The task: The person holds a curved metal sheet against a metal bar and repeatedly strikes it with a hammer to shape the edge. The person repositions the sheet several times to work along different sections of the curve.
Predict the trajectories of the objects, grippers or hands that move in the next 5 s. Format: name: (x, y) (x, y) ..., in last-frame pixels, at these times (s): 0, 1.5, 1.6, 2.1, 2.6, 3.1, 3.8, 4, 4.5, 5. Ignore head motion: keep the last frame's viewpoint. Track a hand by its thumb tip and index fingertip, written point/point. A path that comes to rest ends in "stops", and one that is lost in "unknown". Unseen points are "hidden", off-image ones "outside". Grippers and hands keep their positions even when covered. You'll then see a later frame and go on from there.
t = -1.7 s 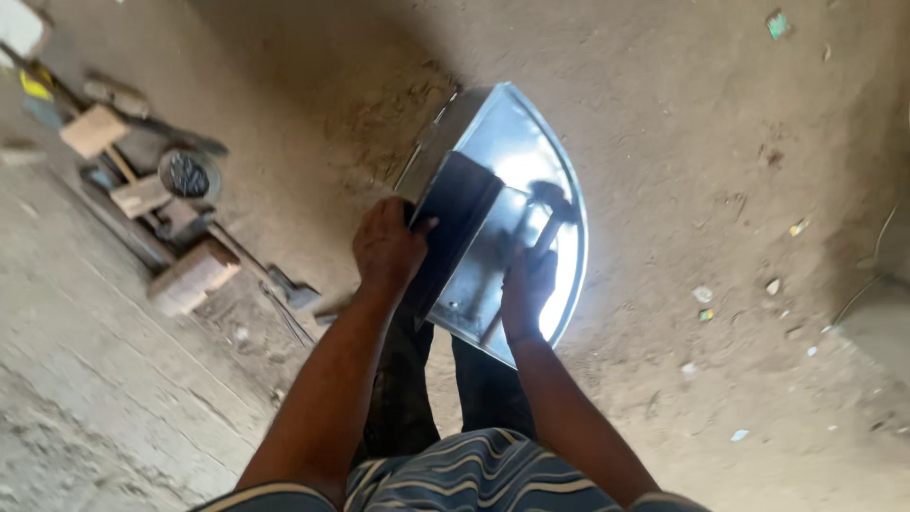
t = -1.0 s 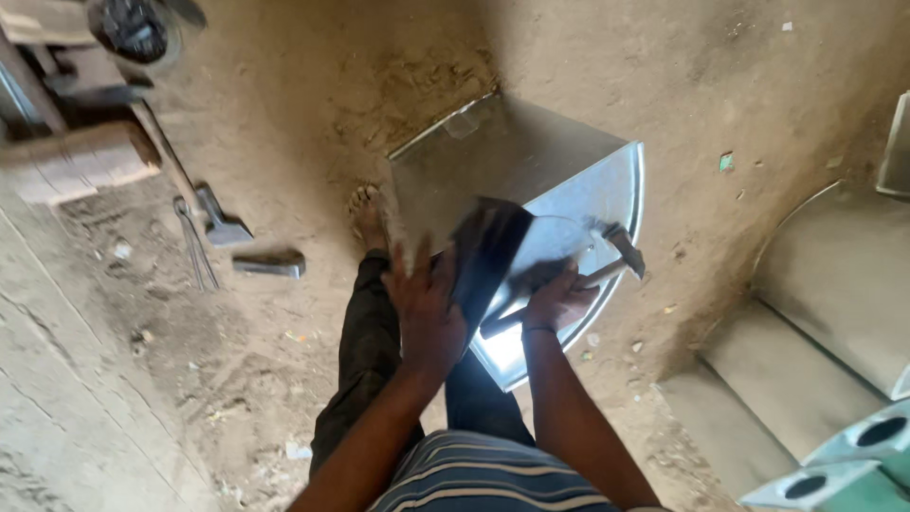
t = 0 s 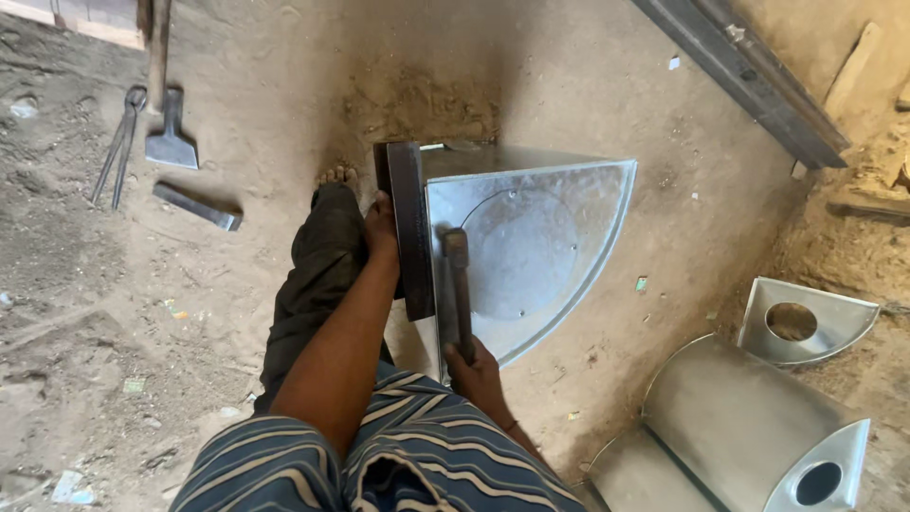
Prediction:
wooden-handled hammer: (461, 287) (442, 245) (457, 238) (535, 264) (650, 311) (774, 444) (476, 369) (774, 509) outside (550, 490)
short dark steel rail block: (407, 228) (401, 220) (402, 223) (406, 239) (404, 259) (406, 286) (405, 301) (408, 314) (407, 321) (409, 333)
left hand: (381, 183)/(405, 201) (381, 180)/(398, 199) (382, 181)/(400, 198) (384, 198)/(401, 213) (384, 224)/(400, 239) (387, 244)/(402, 253) (387, 269)/(401, 263) (390, 274)/(401, 270) (393, 284)/(404, 282) (388, 294)/(408, 292)
right hand: (449, 346)/(454, 353) (449, 306)/(459, 316) (462, 304)/(471, 316) (504, 331)/(506, 349) (559, 365)/(551, 360) (594, 418)/(587, 406) (478, 415)/(476, 415) (600, 461)/(591, 451) (562, 473)/(552, 458) (501, 469)/(496, 460)

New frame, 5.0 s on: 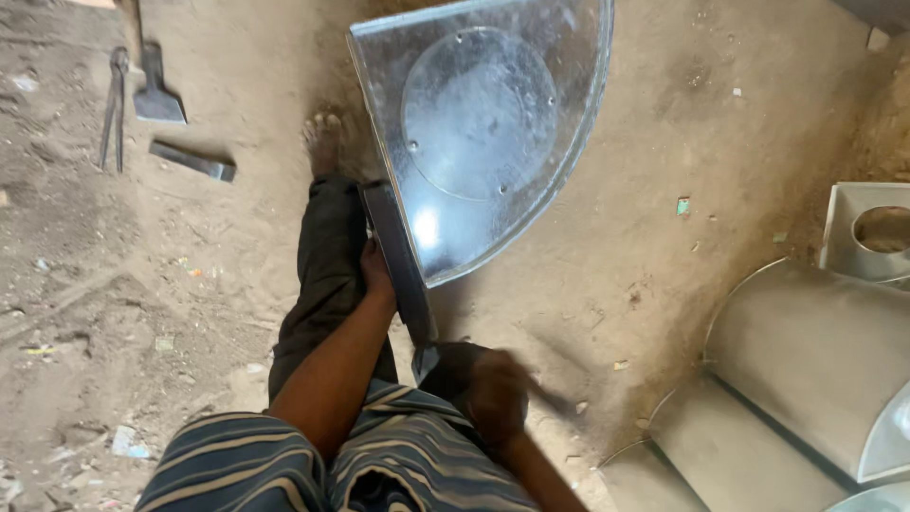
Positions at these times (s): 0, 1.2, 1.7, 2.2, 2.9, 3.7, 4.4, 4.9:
wooden-handled hammer: (540, 391) (535, 424) (438, 293) (522, 251) (434, 233) (462, 192) (415, 188) (482, 135)
short dark steel rail block: (398, 262) (400, 263) (396, 240) (393, 227) (389, 200) (383, 173) (378, 147) (376, 140)
left hand: (371, 223)/(389, 217) (372, 223)/(393, 222) (365, 205)/(389, 211) (364, 190)/(385, 198) (356, 164)/(379, 179) (350, 133)/(375, 150) (339, 107)/(368, 124) (339, 96)/(369, 114)
right hand: (480, 370)/(478, 364) (470, 371)/(470, 371) (449, 350)/(452, 352) (469, 328)/(472, 329) (439, 297)/(446, 309) (442, 273)/(446, 279) (421, 242)/(430, 259) (427, 219)/(431, 233)

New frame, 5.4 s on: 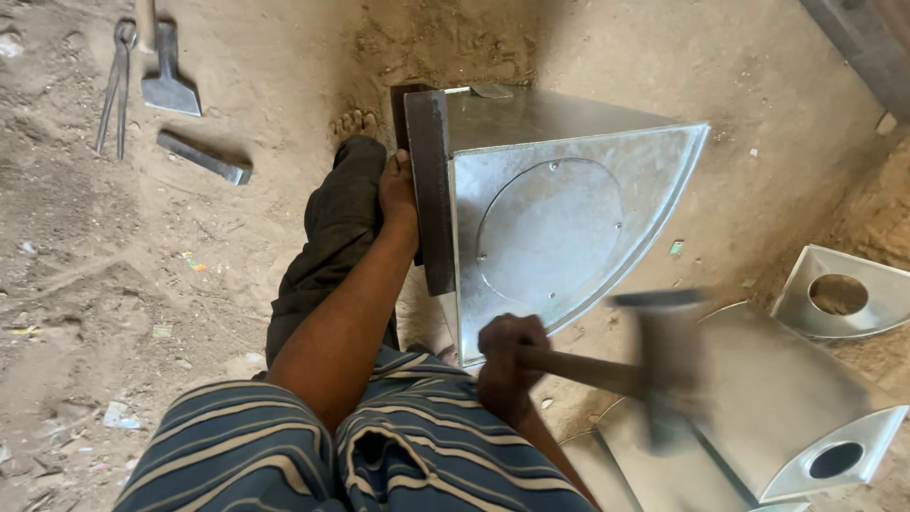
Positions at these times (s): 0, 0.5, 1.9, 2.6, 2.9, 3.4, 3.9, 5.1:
wooden-handled hammer: (611, 373) (475, 229) (476, 315) (479, 345) (490, 362) (516, 356) (565, 460) (547, 282)
short dark steel rail block: (429, 191) (427, 191) (432, 274) (436, 305) (442, 318) (440, 326) (440, 332) (517, 250)
left hand: (400, 145)/(424, 155) (400, 153)/(423, 162) (423, 245)/(423, 235) (426, 274)/(425, 261) (432, 288)/(429, 269) (426, 295)/(427, 280) (428, 300)/(427, 283) (441, 259)/(429, 263)
right hand: (491, 310)/(491, 322) (485, 309)/(477, 329) (478, 376)/(480, 378) (480, 401)/(478, 402) (485, 411)/(486, 409) (485, 416)/(488, 417) (493, 418)/(492, 423) (562, 286)/(563, 295)

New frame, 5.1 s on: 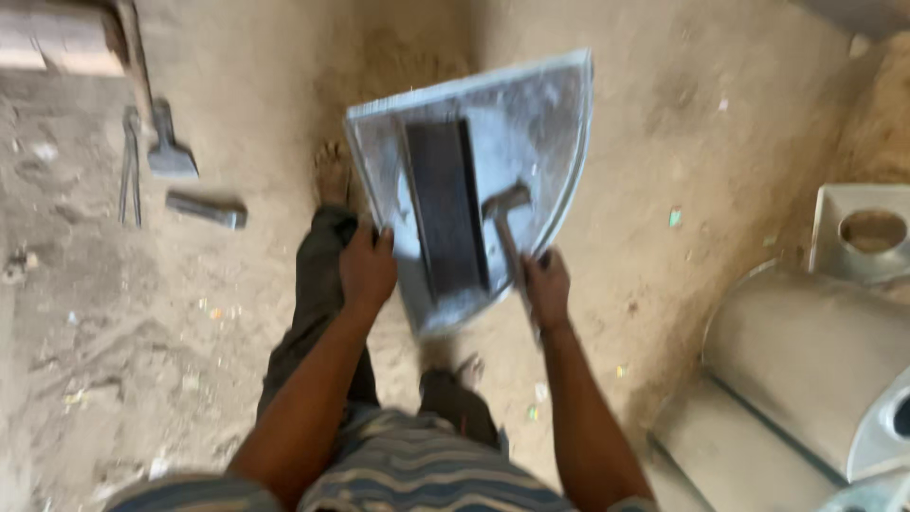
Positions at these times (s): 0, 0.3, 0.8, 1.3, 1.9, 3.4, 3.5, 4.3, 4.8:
wooden-handled hammer: (512, 253) (491, 289) (488, 295) (496, 302) (474, 257) outside outside outside (712, 23)
short dark steel rail block: (445, 208) (442, 239) (437, 234) (445, 238) (403, 234) stops
quarter-round sheet metal container: (472, 178) (471, 213) (467, 212) (474, 211) (432, 217) stops
left hand: (397, 242)/(390, 250) (375, 232)/(371, 250) (378, 232)/(375, 245) (384, 249)/(375, 257) (450, 253)/(445, 259) (601, 159)/(585, 165) (613, 159)/(596, 165) (670, 162)/(629, 186) (686, 175)/(656, 208)
right hand: (525, 253)/(530, 263) (508, 286)/(507, 288) (503, 283)/(506, 281) (508, 287)/(513, 293) (547, 261)/(546, 263) outside outside outside (756, 12)/(745, 13)

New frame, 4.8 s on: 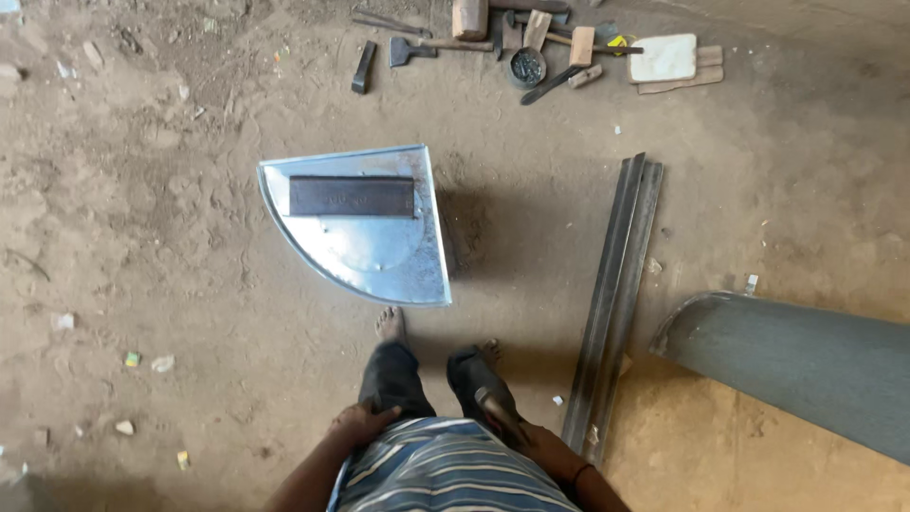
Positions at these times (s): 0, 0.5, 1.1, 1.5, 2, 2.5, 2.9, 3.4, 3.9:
wooden-handled hammer: (503, 418) (502, 443) (538, 425) (496, 279) (574, 185) (455, 197) (444, 210) (480, 207) (596, 298)
short dark steel rail block: (351, 196) (351, 196) (347, 207) (415, 212) (417, 205) (414, 204) (414, 203) (416, 207) (420, 215)
left hand: (399, 424)/(372, 419) (399, 359)/(400, 329) (362, 217)/(312, 227) (421, 250)/(394, 195) (426, 204)/(394, 195) (423, 204)/(394, 201) (421, 205)/(395, 202) (421, 206)/(397, 200) (420, 211)/(406, 208)
right hand: (510, 440)/(511, 439) (500, 467)/(511, 470) (520, 427)/(525, 428) (488, 322)/(489, 327) (518, 202)/(498, 214) (473, 211)/(466, 234) (470, 224)/(464, 249) (493, 245)/(481, 268) (513, 270)/(492, 288)

